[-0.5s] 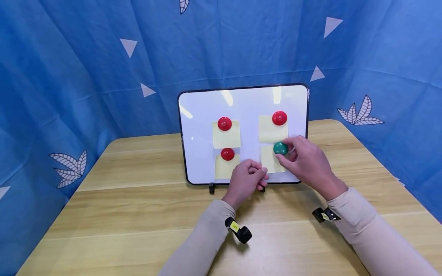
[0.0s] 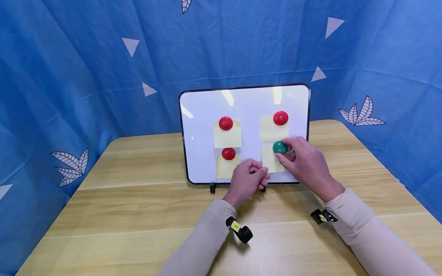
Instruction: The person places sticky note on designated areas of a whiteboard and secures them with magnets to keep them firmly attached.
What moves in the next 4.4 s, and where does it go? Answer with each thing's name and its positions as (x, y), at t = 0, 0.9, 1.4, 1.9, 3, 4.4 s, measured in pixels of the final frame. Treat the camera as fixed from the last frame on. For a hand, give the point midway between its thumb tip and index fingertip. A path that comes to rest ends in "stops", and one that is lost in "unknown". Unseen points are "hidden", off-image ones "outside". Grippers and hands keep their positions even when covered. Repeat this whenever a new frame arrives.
left hand: (264, 169) (264, 169) (264, 170) (264, 170) (264, 170) (266, 192)
right hand: (278, 150) (275, 151) (276, 151) (275, 151) (280, 150) (299, 145)

